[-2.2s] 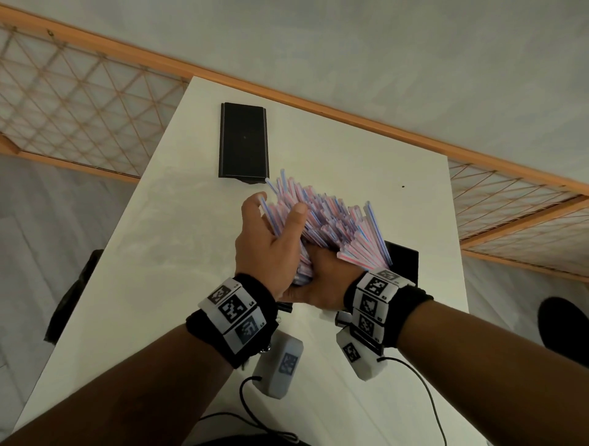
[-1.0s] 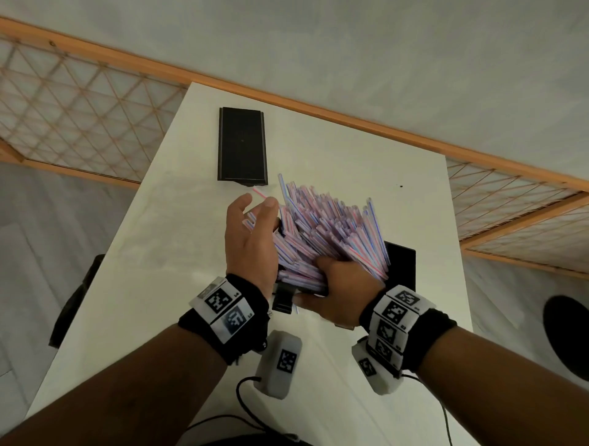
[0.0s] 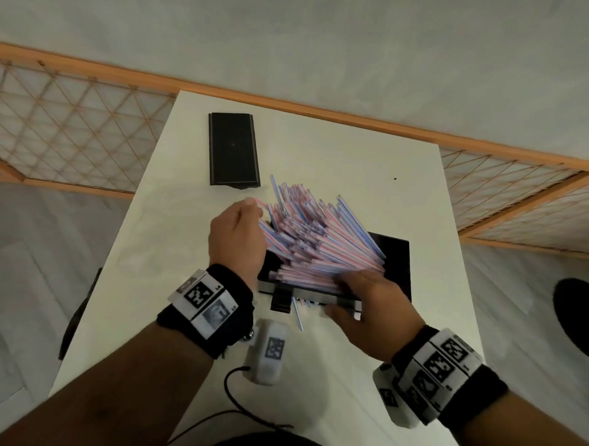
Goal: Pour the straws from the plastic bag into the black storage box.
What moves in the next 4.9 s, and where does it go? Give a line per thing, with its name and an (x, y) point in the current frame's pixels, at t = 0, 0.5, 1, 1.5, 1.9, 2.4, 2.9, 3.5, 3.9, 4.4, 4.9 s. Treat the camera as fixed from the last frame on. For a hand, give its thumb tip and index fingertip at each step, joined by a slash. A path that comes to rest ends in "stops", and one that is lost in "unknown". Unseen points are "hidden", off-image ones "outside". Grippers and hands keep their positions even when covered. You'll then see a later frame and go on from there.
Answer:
large bundle of pink and blue straws: (315, 239) (317, 241) (316, 235) (316, 234) (321, 238) (325, 233) (323, 230) (325, 241) (325, 236) (326, 232) (323, 227)
left hand: (255, 193)/(272, 202) (262, 214)/(261, 248) (260, 200)/(248, 202) (261, 196)/(248, 207) (274, 199)/(263, 213) (300, 204)/(267, 213) (299, 201)/(253, 200) (279, 202)/(261, 203) (283, 207)/(270, 212) (281, 205)/(268, 213) (317, 233)/(276, 215)
right hand: (326, 307)/(335, 289) (322, 305)/(334, 285) (288, 298)/(315, 289) (296, 295)/(321, 264) (307, 314)/(314, 277) (299, 313)/(316, 289) (292, 294)/(322, 275) (309, 317)/(323, 294) (302, 311)/(321, 294) (301, 319)/(317, 288) (301, 324)/(297, 266)

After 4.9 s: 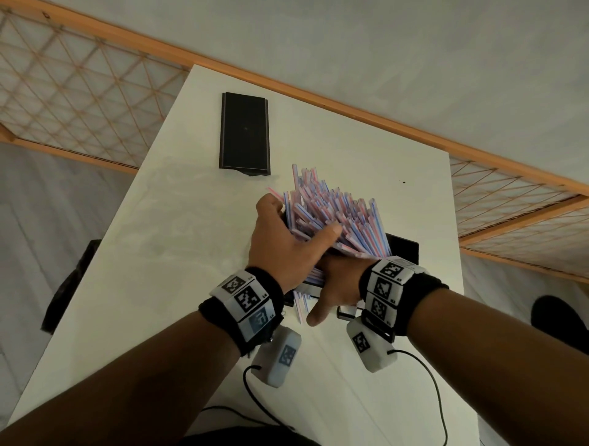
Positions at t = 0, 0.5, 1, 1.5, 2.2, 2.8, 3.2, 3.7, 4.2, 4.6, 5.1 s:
large bundle of pink and blue straws: (336, 223) (334, 219) (329, 228) (330, 224) (333, 222) (325, 236) (364, 256) (342, 237) (334, 243) (334, 240) (333, 235)
left hand: (333, 229)/(291, 207) (320, 204)/(260, 177) (291, 184)/(274, 192) (313, 203)/(275, 188) (290, 190)/(272, 176) (264, 184)/(273, 181) (353, 209)/(353, 182) (337, 272)/(349, 278) (283, 184)/(284, 180) (295, 187)/(281, 205) (280, 189)/(274, 196)
right hand: (306, 319)/(303, 260) (291, 295)/(320, 274) (288, 297)/(317, 281) (293, 310)/(304, 258) (282, 286)/(316, 266) (352, 285)/(361, 276) (409, 267)/(400, 268) (428, 312)/(420, 311) (364, 286)/(369, 286) (328, 303)/(339, 293) (312, 301)/(317, 269)

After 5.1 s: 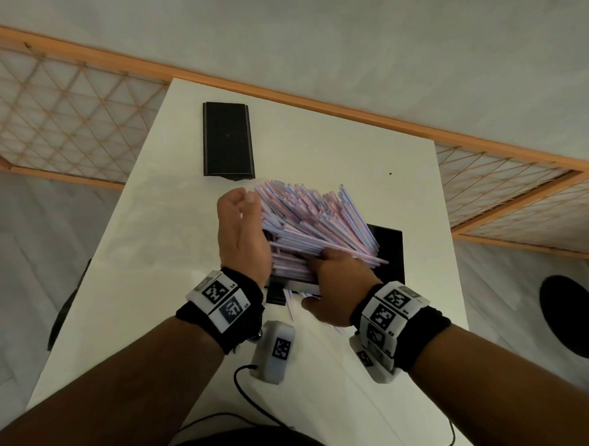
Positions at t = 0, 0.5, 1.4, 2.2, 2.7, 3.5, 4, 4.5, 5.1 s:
large bundle of pink and blue straws: (313, 230) (314, 226) (316, 219) (312, 219) (312, 219) (307, 213) (308, 212) (287, 225) (308, 232)
left hand: (251, 189)/(250, 197) (260, 201)/(258, 198) (280, 195)/(251, 187) (251, 184)/(232, 167) (251, 185)/(256, 203) (301, 218)/(269, 199) (262, 189)/(231, 173) (237, 179)/(255, 194) (255, 193)/(249, 200)
right hand: (299, 297)/(303, 266) (299, 310)/(311, 286) (282, 306)/(280, 266) (262, 290)/(281, 255) (276, 302)/(279, 263) (272, 284)/(266, 260) (253, 260)/(248, 227) (287, 247)/(273, 220) (319, 298)/(332, 285)

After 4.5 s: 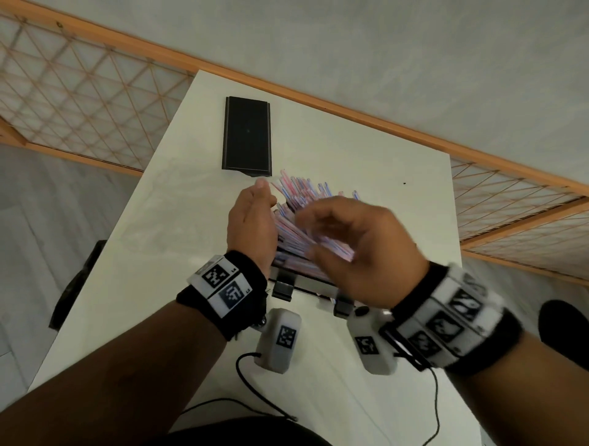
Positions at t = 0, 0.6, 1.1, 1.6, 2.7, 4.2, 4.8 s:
large bundle of pink and blue straws: (308, 225) (324, 234) (333, 229) (327, 224) (325, 232) (332, 222) (338, 219)
left hand: (265, 176)/(278, 192) (278, 191)/(269, 197) (291, 192)/(271, 193) (299, 190)/(276, 191) (287, 185)/(267, 184) (300, 190)/(271, 186) (305, 188)/(252, 160)
right hand: (310, 247)/(299, 219) (330, 301)/(344, 288) (320, 315)/(322, 270) (305, 308)/(316, 279) (324, 303)/(330, 270) (286, 292)/(298, 271) (278, 274)/(308, 248)

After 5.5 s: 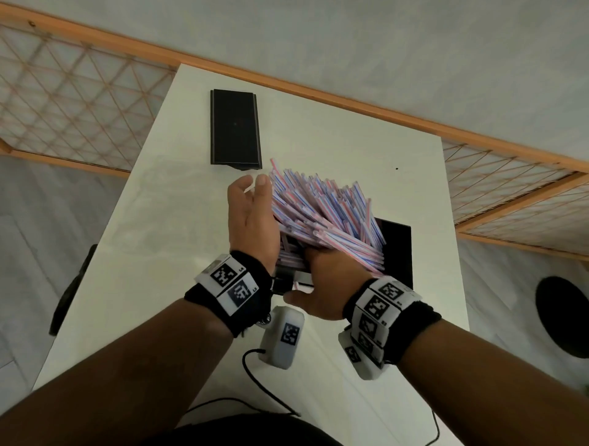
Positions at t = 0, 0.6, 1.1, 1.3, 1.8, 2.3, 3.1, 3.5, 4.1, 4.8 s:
large bundle of pink and blue straws: (324, 219) (321, 209) (325, 207) (327, 207) (341, 211) (339, 243) (328, 228) (326, 225) (322, 227) (319, 228)
left hand: (263, 172)/(259, 178) (262, 173)/(267, 183) (285, 175)/(270, 181) (294, 174)/(274, 182) (264, 156)/(248, 126) (293, 139)/(289, 119) (274, 180)/(256, 179) (295, 179)/(265, 185) (283, 184)/(264, 190) (278, 181)/(273, 204)
right hand: (283, 293)/(297, 266) (256, 289)/(267, 266) (273, 279)/(266, 242) (267, 266)/(261, 230) (282, 229)/(274, 199) (398, 175)/(392, 165) (331, 267)/(342, 262) (317, 266)/(340, 273) (321, 291)/(339, 279) (320, 291)/(338, 276)

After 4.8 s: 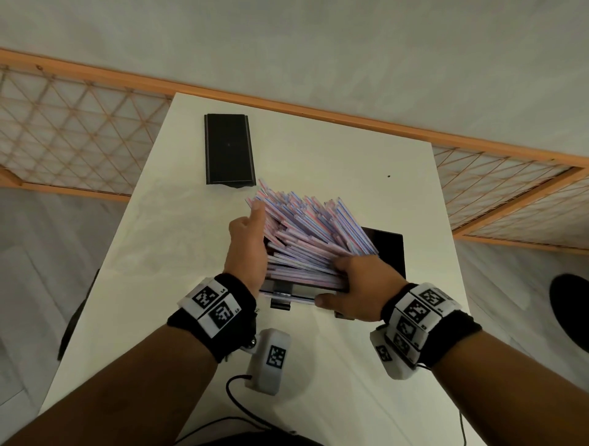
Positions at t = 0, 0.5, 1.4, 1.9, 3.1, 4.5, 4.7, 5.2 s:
large bundle of pink and blue straws: (308, 239) (314, 231) (310, 237) (315, 237) (319, 245) (318, 239) (320, 239) (313, 226)
small bunch of pink and blue straws: hidden hidden (277, 236) (280, 230) (329, 191) (314, 252) hidden hidden
left hand: (264, 197)/(265, 218) (272, 207)/(268, 227) (279, 226)/(271, 223) (272, 209)/(263, 216) (313, 169)/(295, 180) (313, 220)/(289, 252) (321, 226)/(278, 219) (359, 258)/(353, 263)
right hand: (314, 301)/(332, 285) (290, 301)/(304, 269) (310, 291)/(326, 281) (327, 279)/(344, 275) (360, 261)/(385, 238) (340, 272)/(333, 263) (343, 275)/(339, 262) (354, 265)/(342, 257)

